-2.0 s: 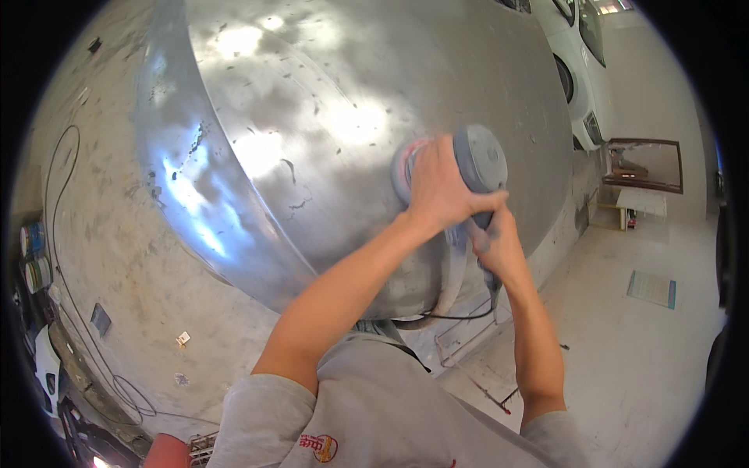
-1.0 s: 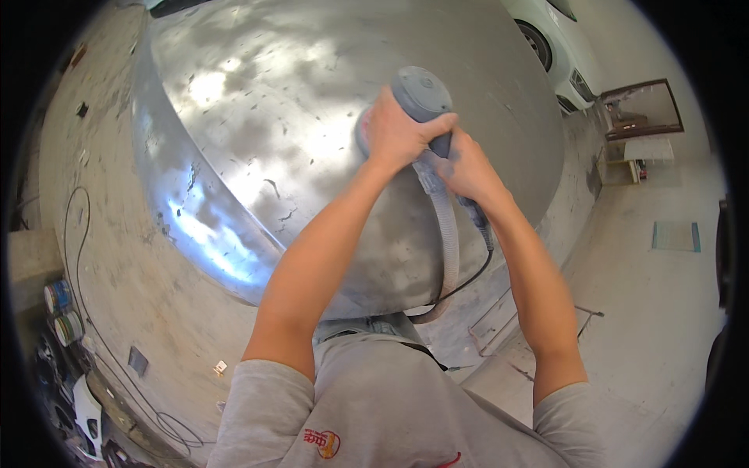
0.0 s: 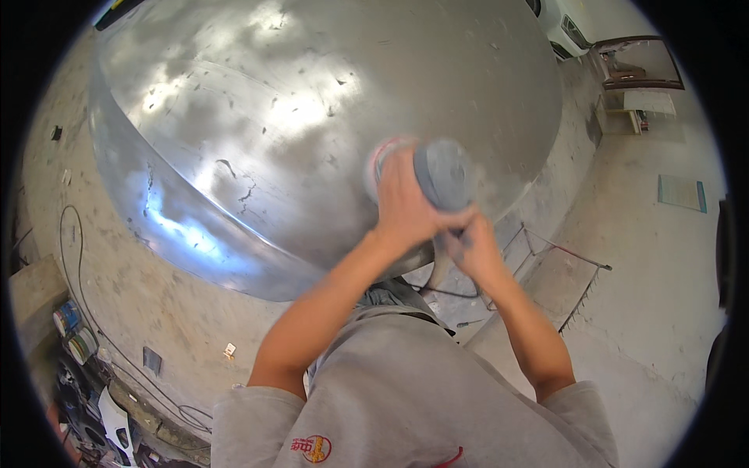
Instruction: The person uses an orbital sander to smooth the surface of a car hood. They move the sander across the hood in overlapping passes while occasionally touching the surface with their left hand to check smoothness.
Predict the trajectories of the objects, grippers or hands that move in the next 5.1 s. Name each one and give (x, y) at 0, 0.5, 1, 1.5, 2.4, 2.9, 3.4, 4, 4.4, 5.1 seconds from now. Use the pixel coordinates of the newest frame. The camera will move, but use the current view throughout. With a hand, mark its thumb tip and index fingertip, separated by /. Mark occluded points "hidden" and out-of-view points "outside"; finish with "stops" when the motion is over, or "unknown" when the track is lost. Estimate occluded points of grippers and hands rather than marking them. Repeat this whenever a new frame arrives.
gray orbital sander with red pad: (424, 175) (396, 108) (388, 100) (410, 195) (418, 225) (415, 227) (421, 182) (435, 174) (447, 197) (414, 195)
left hand: (464, 207)/(421, 147) (444, 125)/(393, 77) (437, 114)/(394, 69) (447, 228)/(402, 162) (464, 255)/(409, 189) (454, 262)/(409, 195) (462, 216)/(424, 151) (474, 213)/(426, 147) (485, 236)/(446, 172) (460, 234)/(407, 168)
right hand: (441, 230)/(444, 210) (396, 161)/(401, 151) (401, 164)/(406, 146) (436, 248)/(431, 227) (445, 273)/(440, 260) (439, 281)/(437, 261) (445, 241)/(440, 217) (451, 229)/(449, 208) (462, 249)/(457, 237) (447, 243)/(442, 232)

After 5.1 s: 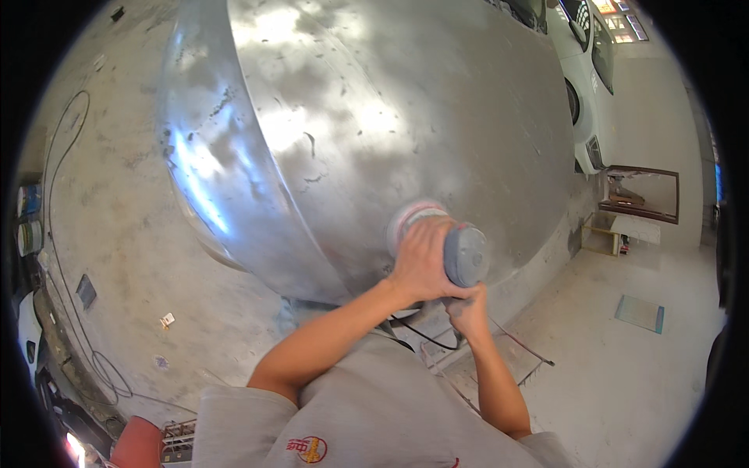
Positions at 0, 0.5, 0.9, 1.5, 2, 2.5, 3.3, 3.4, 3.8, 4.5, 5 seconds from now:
gray orbital sander with red pad: (445, 246) (437, 132) (442, 118) (368, 156) (362, 165) (354, 134) (486, 141) (494, 142) (491, 115) (448, 109) (492, 122)
left hand: (476, 289)/(459, 223) (401, 131)/(370, 88) (373, 241)/(354, 190) (264, 124)/(236, 106) (268, 123)/(241, 105) (270, 126)/(244, 108) (327, 58)/(289, 26) (367, 70)/(336, 31) (401, 260)/(418, 210) (362, 100)/(341, 57) unknown
right hand: (449, 295)/(448, 285) (434, 171)/(445, 151) (442, 150)/(448, 141) (389, 183)/(394, 154) (382, 189)/(381, 164) (381, 168)/(377, 145) (487, 168)/(489, 176) (494, 166)/(497, 178) (490, 142)/(493, 155) (462, 139)/(467, 140) (493, 150)/(495, 157)

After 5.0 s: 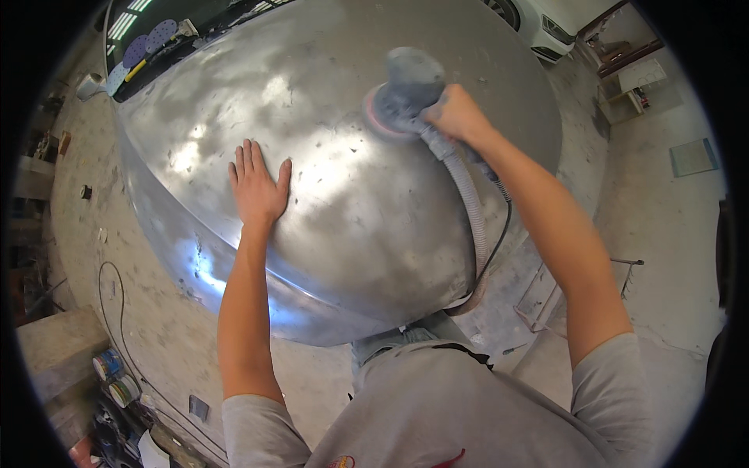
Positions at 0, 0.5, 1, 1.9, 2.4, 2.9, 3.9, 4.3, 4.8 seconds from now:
gray orbital sander with red pad: (406, 95) (466, 151) (500, 202) (484, 220) (460, 257) (457, 253) (434, 220) (424, 216) (404, 206)
right hand: (425, 120)/(435, 122) (485, 192)/(490, 178) (505, 230)/(510, 215) (491, 252)/(492, 236) (475, 285)/(473, 262) (476, 289)/(475, 267) (458, 266)/(459, 245) (454, 272)/(465, 249) (457, 273)/(461, 247)

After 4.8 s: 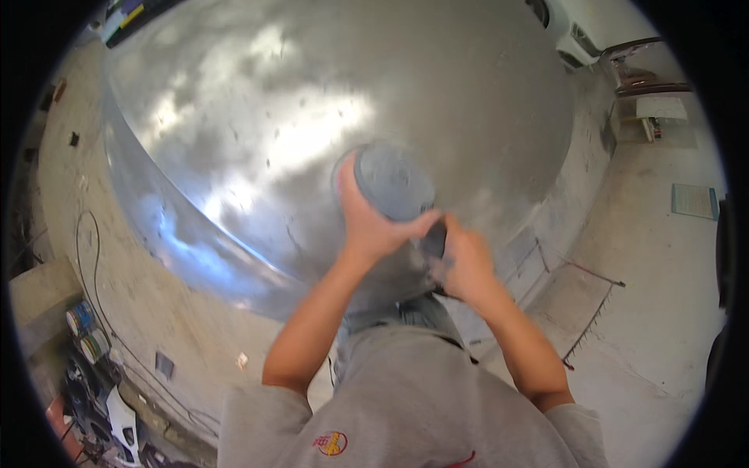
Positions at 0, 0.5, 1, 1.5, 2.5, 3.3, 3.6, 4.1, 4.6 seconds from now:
gray orbital sander with red pad: (387, 185) (358, 175) (436, 247) (479, 218) (486, 224) (453, 254) (483, 195) (469, 210) (471, 225)
left hand: (431, 225)/(368, 169) (387, 201)/(325, 157) (478, 275)/(430, 229) (513, 248)/(470, 195) (521, 250)/(480, 202) (498, 267)/(446, 222) (507, 235)/(460, 184) (503, 241)/(450, 197) (508, 243)/(458, 199)
right hand: (435, 266)/(444, 239) (409, 239)/(416, 210) (473, 288)/(472, 264) (487, 265)/(494, 209) (503, 268)/(497, 215) (486, 281)/(475, 228) (499, 245)/(505, 198) (492, 256)/(490, 208) (491, 260)/(486, 212)

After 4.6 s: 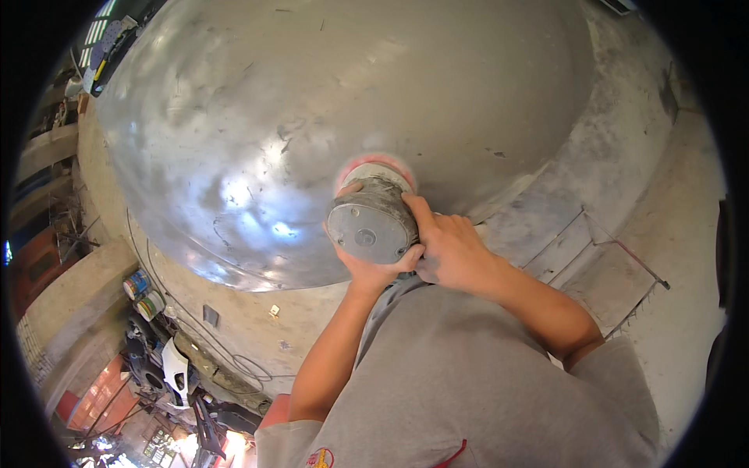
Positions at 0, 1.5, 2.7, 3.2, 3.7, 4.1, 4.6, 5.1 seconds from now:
gray orbital sander with red pad: (373, 214) (431, 183) (364, 110) (357, 109) (299, 64) (309, 135) (396, 168) (403, 149)
left hand: (425, 239)/(348, 186) (483, 220)/(391, 148) (428, 142)/(315, 86) (423, 132)/(312, 76) (342, 69)/(262, 43) (353, 137)/(247, 109) (443, 202)/(336, 134) (445, 197)/(347, 121)
right hand: (417, 253)/(408, 194) (471, 220)/(466, 180) (427, 166)/(414, 130) (417, 153)/(403, 124) (350, 98)/(351, 78) (359, 169)/(357, 139) (451, 222)/(452, 190) (462, 227)/(452, 211)

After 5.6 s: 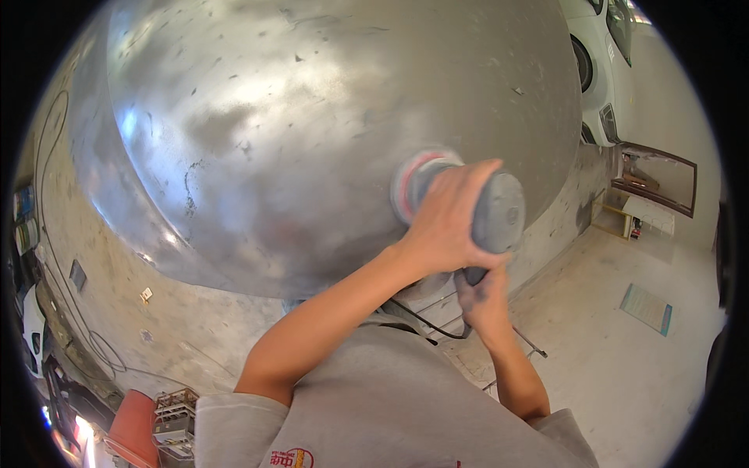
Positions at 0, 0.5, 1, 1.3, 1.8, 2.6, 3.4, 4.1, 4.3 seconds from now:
gray orbital sander with red pad: (466, 204) (387, 231) (368, 229) (376, 212) (376, 190) (399, 150) (382, 76) (461, 133) (457, 149)
left hand: (495, 257)/(485, 164) (441, 279)/(382, 192) (418, 276)/(347, 181) (414, 267)/(348, 163) (406, 250)/(348, 150) (419, 183)/(365, 99) (418, 101)/(366, 39) (504, 180)/(458, 99) (508, 191)/(462, 109)
right hand: (455, 273)/(471, 245) (418, 297)/(427, 261) (401, 294)/(413, 261) (393, 289)/(407, 252) (385, 275)/(396, 245) (411, 232)/(423, 203) (411, 165)/(419, 131) (473, 206)/(475, 179) (473, 222)/(475, 214)

